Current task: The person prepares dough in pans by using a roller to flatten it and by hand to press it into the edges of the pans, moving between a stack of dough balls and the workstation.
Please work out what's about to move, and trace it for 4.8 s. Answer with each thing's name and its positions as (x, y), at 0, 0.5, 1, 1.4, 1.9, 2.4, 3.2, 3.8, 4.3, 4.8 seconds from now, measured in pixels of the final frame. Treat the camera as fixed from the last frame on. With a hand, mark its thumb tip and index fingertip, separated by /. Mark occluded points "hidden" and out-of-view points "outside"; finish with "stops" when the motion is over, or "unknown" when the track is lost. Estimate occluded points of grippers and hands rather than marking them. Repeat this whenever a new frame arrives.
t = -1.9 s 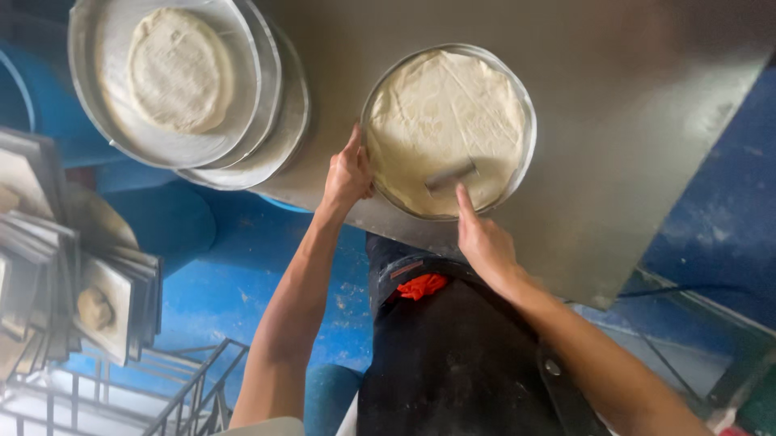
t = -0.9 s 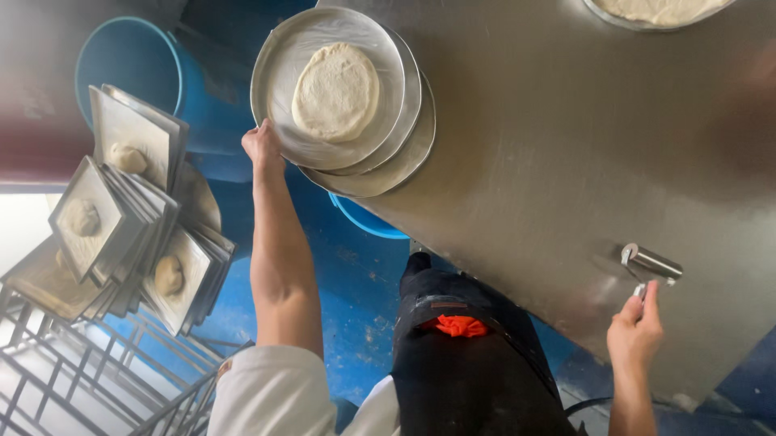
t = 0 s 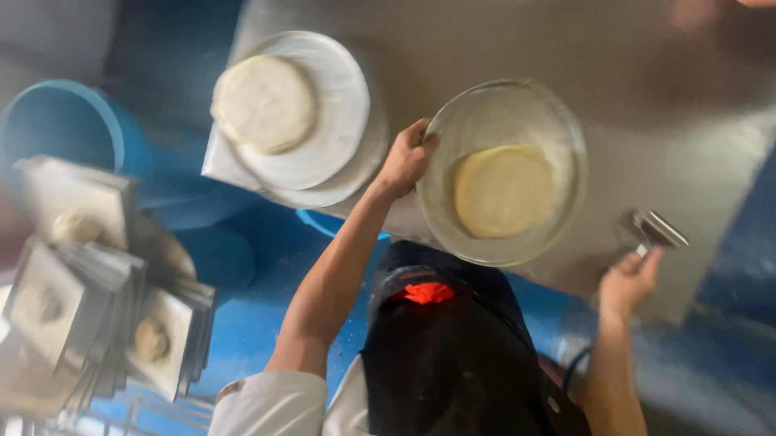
small steel dough roller: (656, 233) (601, 211) (530, 212) (637, 211) (631, 229) (631, 229) (624, 204) (627, 220) (500, 133) (524, 128)
round metal pan with dough: (501, 173) (503, 176) (520, 183) (538, 178) (538, 178) (538, 178) (538, 178) (538, 178) (516, 167) (524, 156)
left hand: (432, 133)/(437, 130) (472, 209)/(478, 177) (436, 171)/(425, 142) (501, 243)/(499, 202) (489, 227)/(495, 187) (495, 212)/(499, 169) (517, 229)/(517, 187) (509, 210)/(500, 166) (431, 138)/(449, 111) (441, 142)/(458, 114)
right hand: (635, 257)/(655, 246) (590, 252)/(608, 230) (538, 253)/(546, 227) (570, 232)/(586, 216) (483, 202)/(501, 173) (489, 185)/(508, 160) (591, 231)/(643, 216) (604, 254)/(629, 237) (495, 169)/(505, 143) (518, 167)/(528, 145)

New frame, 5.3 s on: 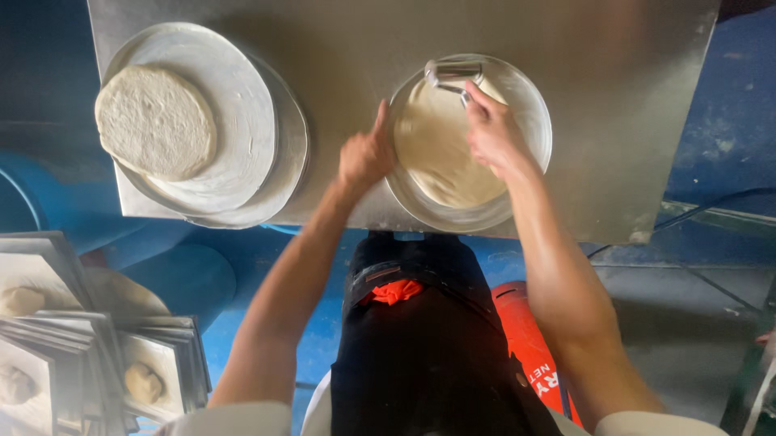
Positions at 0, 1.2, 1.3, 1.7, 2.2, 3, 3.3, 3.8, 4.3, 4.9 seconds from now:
small steel dough roller: (455, 76) (505, 112) (504, 96) (510, 108) (506, 106) (507, 169) (438, 103) (431, 142) (417, 144) (485, 205)
round metal pan with dough: (467, 143) (515, 157) (523, 152) (518, 157) (521, 164) (470, 125) (470, 129) (454, 147) (442, 143) outside
left hand: (385, 144)/(379, 102) (415, 127)/(422, 96) (410, 134)/(416, 100) (416, 132)/(423, 102) (414, 151)/(421, 121) (382, 75)/(403, 47) (378, 83)/(403, 55) (382, 83)/(404, 56) (372, 76)/(399, 41) (323, 116)/(295, 85)
right hand: (475, 113)/(476, 88) (499, 157)/(509, 132) (507, 130)/(514, 106) (501, 150)/(511, 127) (499, 146)/(510, 119) (522, 199)/(509, 166) (451, 138)/(442, 108) (444, 178)/(442, 146) (437, 187)/(437, 151) (505, 239)/(508, 211)

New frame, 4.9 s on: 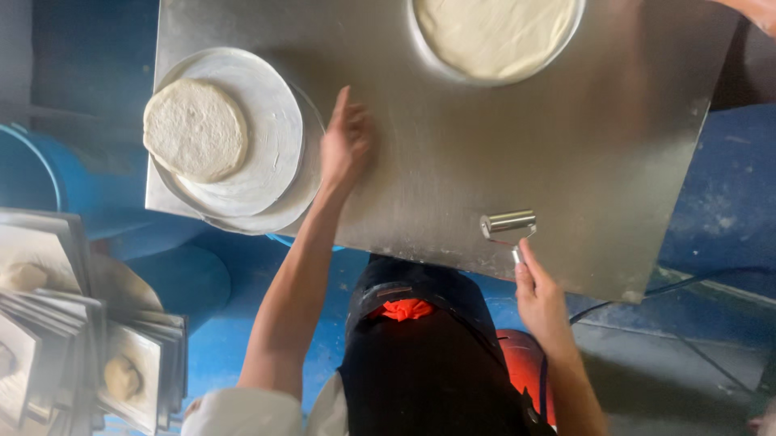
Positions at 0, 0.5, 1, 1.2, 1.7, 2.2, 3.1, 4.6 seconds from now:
small steel dough roller: (509, 228) (523, 186) (538, 193) (591, 200) (594, 187) (584, 191) (584, 191) (556, 199)
round metal pan with dough: (227, 133) (264, 102) (235, 93) (259, 72) (461, 167) (461, 173) (456, 180) (456, 180)
left hand: (363, 126)/(343, 94) (192, 150)/(200, 151) (145, 123)/(150, 113) (148, 97)/(155, 67) (378, 164)/(372, 147) (383, 190)/(379, 167) (442, 199)/(433, 162) (451, 150)/(448, 122)
right hand: (521, 266)/(527, 240) (542, 224)/(548, 198) (547, 230)/(555, 208) (588, 235)/(602, 216) (588, 212)/(606, 195) (428, 142)/(450, 126) (438, 193)/(459, 155) (548, 240)/(559, 216)

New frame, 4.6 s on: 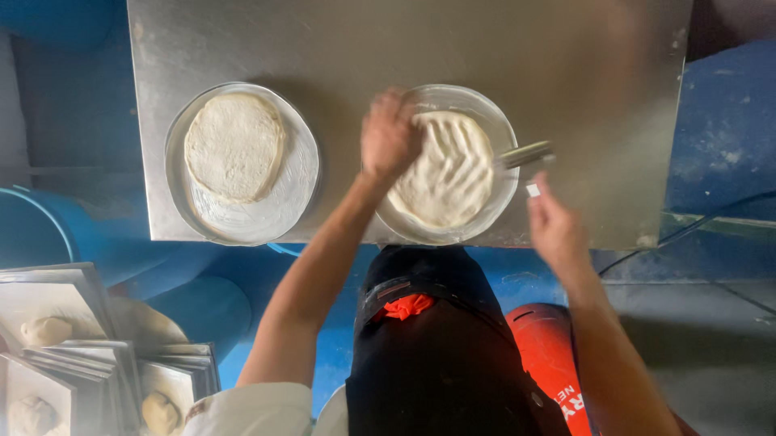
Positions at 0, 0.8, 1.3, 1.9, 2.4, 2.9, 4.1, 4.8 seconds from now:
small steel dough roller: (526, 159) (452, 97) (461, 90) (501, 150) (510, 165) (516, 185) (467, 166) (470, 192)
round metal pan with dough: (441, 165) (465, 163) (477, 161) (474, 171) (476, 167) (447, 147) (470, 128) (465, 138)
left hand: (419, 132)/(411, 103) (390, 141)/(394, 105) (402, 164)/(397, 123) (404, 153)/(405, 121) (392, 188)/(385, 167) (385, 111)/(390, 80) (406, 157)/(381, 126) (400, 169)/(379, 126)
right hand: (532, 203)/(538, 177) (460, 134)/(468, 110) (478, 129)/(480, 108) (501, 195)/(506, 170) (502, 202)/(512, 177) (531, 216)/(522, 188) (470, 206)/(479, 180) (493, 230)/(493, 205)

